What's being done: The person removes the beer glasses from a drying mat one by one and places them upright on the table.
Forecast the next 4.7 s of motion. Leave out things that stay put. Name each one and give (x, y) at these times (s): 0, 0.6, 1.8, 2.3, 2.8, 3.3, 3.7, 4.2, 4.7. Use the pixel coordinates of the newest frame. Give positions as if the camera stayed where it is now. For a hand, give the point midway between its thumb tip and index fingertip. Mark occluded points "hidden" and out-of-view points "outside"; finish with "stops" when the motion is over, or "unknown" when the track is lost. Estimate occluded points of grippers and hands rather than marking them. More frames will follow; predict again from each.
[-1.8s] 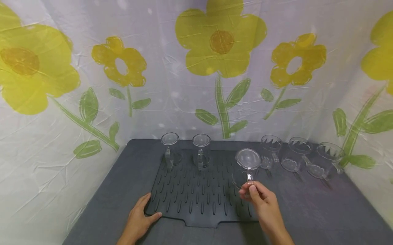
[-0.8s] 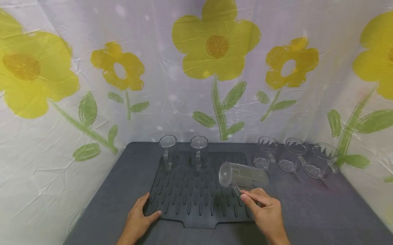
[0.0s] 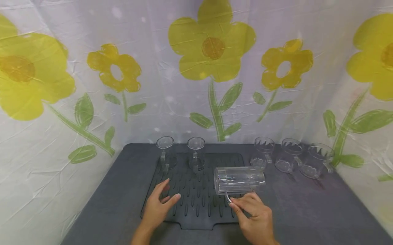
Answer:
clear beer glass with handle: (239, 180) (232, 183) (223, 184) (223, 182) (221, 181) (220, 183) (220, 183) (224, 180) (239, 175)
left hand: (171, 185) (198, 177) (201, 182) (202, 185) (205, 190) (205, 192) (207, 193) (203, 189) (190, 187)
right hand: (226, 200) (219, 206) (237, 193) (237, 193) (233, 189) (223, 195) (218, 202) (222, 201) (235, 196)

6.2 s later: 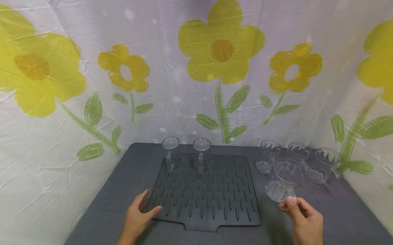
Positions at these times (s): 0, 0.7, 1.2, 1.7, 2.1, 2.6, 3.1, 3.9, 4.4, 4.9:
clear beer glass with handle: (284, 180) (284, 186) (281, 190) stops
left hand: (151, 196) (153, 206) stops
right hand: (282, 199) (282, 203) (278, 206) (278, 206) (280, 205) (283, 204) (300, 192) (234, 158) (211, 154) (201, 155)

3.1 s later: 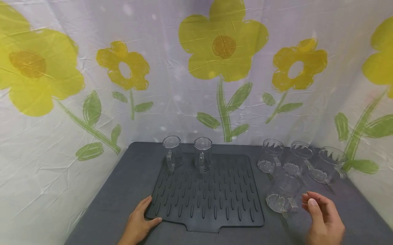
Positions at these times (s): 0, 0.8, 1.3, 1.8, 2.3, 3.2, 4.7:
clear beer glass with handle: (203, 154) (203, 154) (203, 154) (203, 154) (203, 153) (204, 155) (233, 172)
right hand: (305, 193) (237, 158) (212, 153) (203, 154) (196, 158) (197, 163) (225, 187)

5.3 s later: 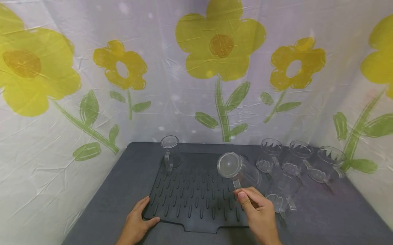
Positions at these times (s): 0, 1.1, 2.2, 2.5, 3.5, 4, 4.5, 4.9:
clear beer glass with handle: (238, 171) (240, 178) (233, 188) (230, 188) (228, 181) (228, 182) (223, 182) (221, 182)
left hand: (152, 207) (162, 190) (208, 183) (207, 184) (206, 187) (208, 191) stops
right hand: (233, 192) (229, 199) (219, 209) (223, 206) (245, 191) (238, 190) (224, 195) (217, 200)

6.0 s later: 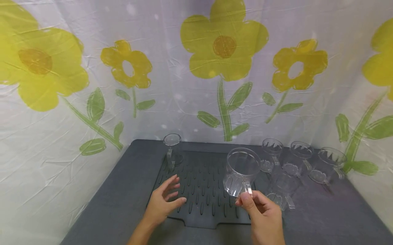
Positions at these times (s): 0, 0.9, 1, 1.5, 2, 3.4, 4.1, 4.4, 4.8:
clear beer glass with handle: (241, 172) (296, 172) (302, 172) (324, 175) (326, 184) (313, 197) stops
left hand: (178, 185) (151, 192) (150, 194) (153, 203) stops
right hand: (237, 195) (303, 196) (310, 196) (334, 199) (334, 204) (322, 212) (322, 212) (333, 207) (352, 204)

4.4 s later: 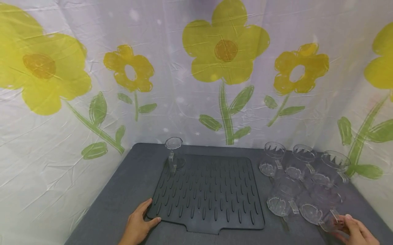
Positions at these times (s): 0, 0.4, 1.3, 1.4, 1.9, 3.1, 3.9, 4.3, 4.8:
right hand: (338, 212) (358, 208) (326, 197) (320, 196) (286, 186) (225, 169) (205, 165) (198, 163) (190, 162)

